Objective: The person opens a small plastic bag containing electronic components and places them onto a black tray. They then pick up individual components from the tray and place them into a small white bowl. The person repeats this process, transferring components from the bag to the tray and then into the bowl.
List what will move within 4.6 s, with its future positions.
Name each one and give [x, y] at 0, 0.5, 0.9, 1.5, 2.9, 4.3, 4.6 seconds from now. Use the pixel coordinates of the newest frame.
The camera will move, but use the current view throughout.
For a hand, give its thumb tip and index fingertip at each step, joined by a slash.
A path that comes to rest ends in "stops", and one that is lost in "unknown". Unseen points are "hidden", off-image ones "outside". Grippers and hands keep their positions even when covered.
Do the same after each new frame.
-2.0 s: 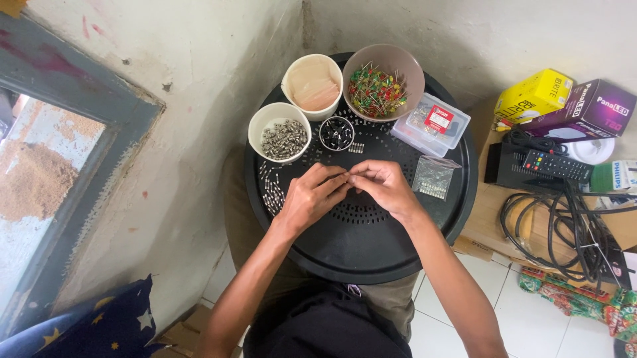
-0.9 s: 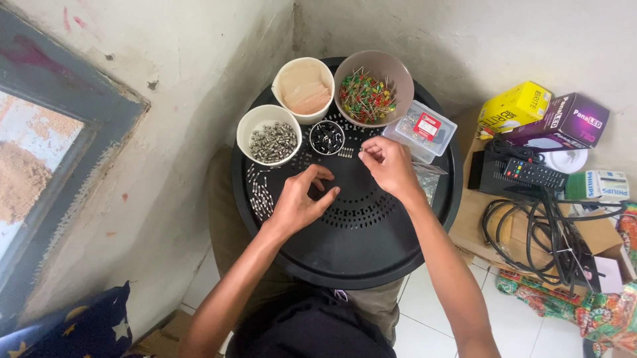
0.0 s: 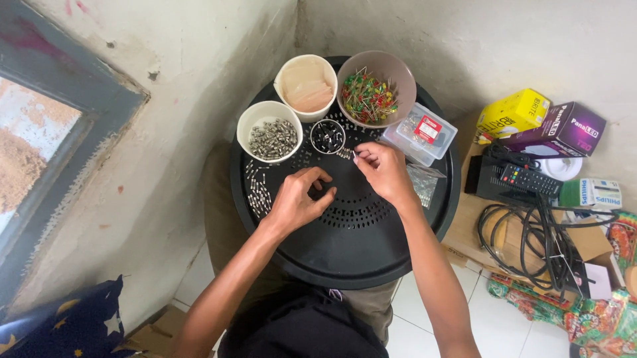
left hand: [334, 189]/[330, 178] [335, 192]/[330, 184] [334, 193]/[330, 185] [335, 193]/[332, 185] [299, 179]/[298, 176] [279, 185]/[281, 181] [278, 184]/[281, 182]
right hand: [356, 158]/[356, 150] [355, 163]/[353, 150] [356, 163]/[354, 151] [352, 162]/[353, 148] [353, 163]/[360, 145] [308, 189]/[294, 182] [307, 189]/[304, 189]

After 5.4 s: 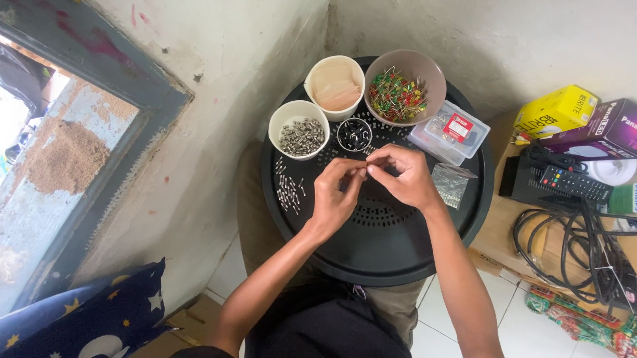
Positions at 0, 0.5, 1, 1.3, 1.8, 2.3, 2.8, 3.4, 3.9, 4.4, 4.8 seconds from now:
tiny metal-capped fuse: [365, 167] [371, 162] [367, 166] [366, 168] [367, 171] [390, 158] [390, 155] [391, 157] [392, 157] [391, 154] hidden
left hand: [360, 169]/[366, 163] [369, 165]/[370, 158] [368, 165]/[363, 160] [372, 166]/[365, 163] [368, 170]/[365, 168] [365, 170]/[365, 168] [365, 172]/[366, 169] [365, 174]/[367, 171] [366, 175]/[368, 172] [369, 179]/[380, 179] [361, 118]/[363, 120]
right hand: [368, 168]/[365, 161] [374, 164]/[372, 159] [368, 171]/[368, 162] [370, 173]/[365, 163] [371, 171]/[367, 171] [390, 160]/[392, 157] [386, 162]/[396, 157] [385, 161]/[394, 158] [386, 161]/[393, 158] [393, 148]/[392, 153] [396, 144]/[399, 160]

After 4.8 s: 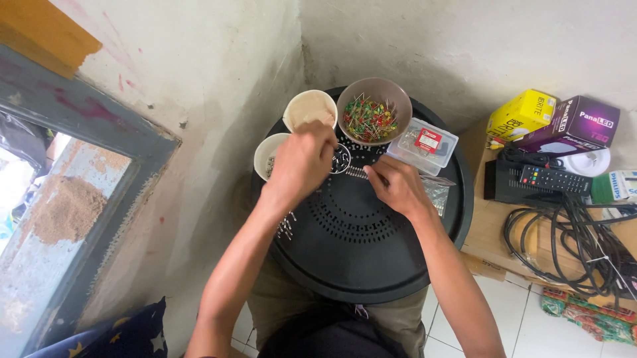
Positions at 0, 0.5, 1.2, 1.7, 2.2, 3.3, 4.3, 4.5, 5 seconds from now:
small clear zip bag: hidden hidden [342, 162] [364, 191] [365, 193] [365, 196] [358, 199] [367, 198] [361, 192]
left hand: [328, 145]/[332, 147] [309, 113]/[314, 116] [336, 159]/[336, 143] [372, 191]/[364, 184] [367, 191]/[359, 183] [363, 188]/[362, 183] [364, 181]/[364, 185] [367, 182]/[364, 190] [364, 176]/[361, 182]
right hand: [366, 165]/[373, 178] [366, 170]/[365, 166] [363, 191]/[378, 169] [361, 202]/[370, 191] [374, 179]/[371, 179] [378, 176]/[376, 166] [364, 180]/[361, 179] [368, 171]/[369, 179] [369, 176]/[374, 182]

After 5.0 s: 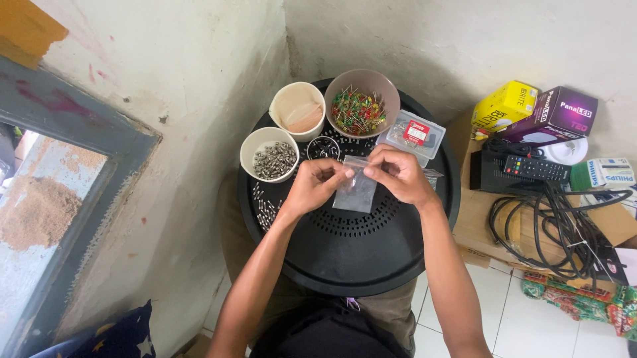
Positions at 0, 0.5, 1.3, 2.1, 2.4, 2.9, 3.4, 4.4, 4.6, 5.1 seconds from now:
small clear zip bag: [355, 186] [362, 170] [362, 177] [349, 197] [350, 198] [348, 198] [346, 199] [343, 191] [334, 195] [332, 196]
left hand: [358, 170]/[355, 176] [363, 198]/[360, 190] [367, 199]/[365, 196] [363, 196]/[369, 189] [363, 197]/[368, 194] [362, 195]/[367, 194] [360, 197]/[367, 195] [355, 191]/[360, 186] [345, 195]/[349, 193] [342, 194]/[346, 194]
right hand: [363, 170]/[368, 175] [376, 155]/[380, 166] [371, 162]/[380, 171] [355, 185]/[357, 178] [352, 184]/[355, 181] [350, 179]/[353, 178] [353, 175]/[352, 175] [367, 153]/[360, 154] [364, 156]/[361, 154] [356, 172]/[358, 157]

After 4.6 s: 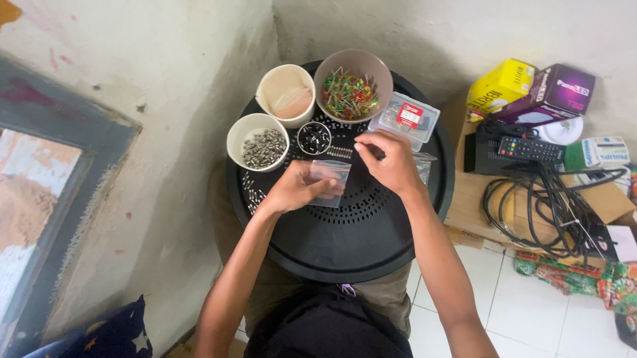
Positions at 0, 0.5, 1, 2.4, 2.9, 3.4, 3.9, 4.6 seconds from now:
small clear zip bag: [327, 184] [325, 185] [326, 184] [325, 183] [323, 179] [325, 178] [324, 177] [335, 150]
tiny metal-capped fuse: [351, 154] [351, 154] [352, 149] [334, 168] [330, 170] [334, 166] [333, 166] hidden
left hand: [338, 184]/[343, 182] [335, 183]/[340, 183] [336, 184]/[339, 182] [342, 177]/[345, 178] [339, 174]/[341, 176] [334, 166]/[341, 169] [337, 165]/[343, 171] [335, 174]/[341, 171]
right hand: [357, 143]/[354, 140] [349, 159]/[351, 144] [350, 152]/[349, 141] [337, 168]/[334, 169] [335, 172]/[333, 171] [337, 168]/[335, 167] [336, 169]/[332, 171] [355, 144]/[350, 142]

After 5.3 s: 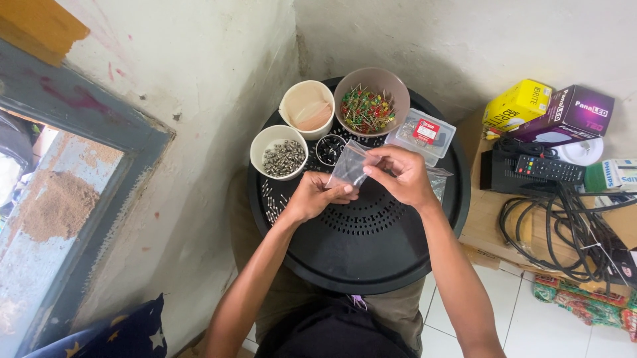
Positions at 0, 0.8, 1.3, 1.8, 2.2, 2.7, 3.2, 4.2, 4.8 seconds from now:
small clear zip bag: [351, 167] [351, 164] [341, 172] [344, 168] [351, 162] [348, 163] [344, 168] [334, 197] [332, 193]
left hand: [353, 188]/[355, 188] [352, 184]/[355, 185] [353, 186]/[355, 187] [351, 192]/[352, 190] [352, 190]/[351, 190] [356, 186]/[353, 188] [358, 189]/[354, 186] [350, 212]/[354, 206] [348, 201]/[351, 198]
right hand: [364, 169]/[367, 155] [367, 168]/[369, 152] [355, 178]/[355, 165] [360, 172]/[362, 159] [357, 182]/[368, 137] [356, 184]/[365, 141] [358, 179]/[358, 152] [379, 173]/[375, 162] [364, 169]/[368, 160]

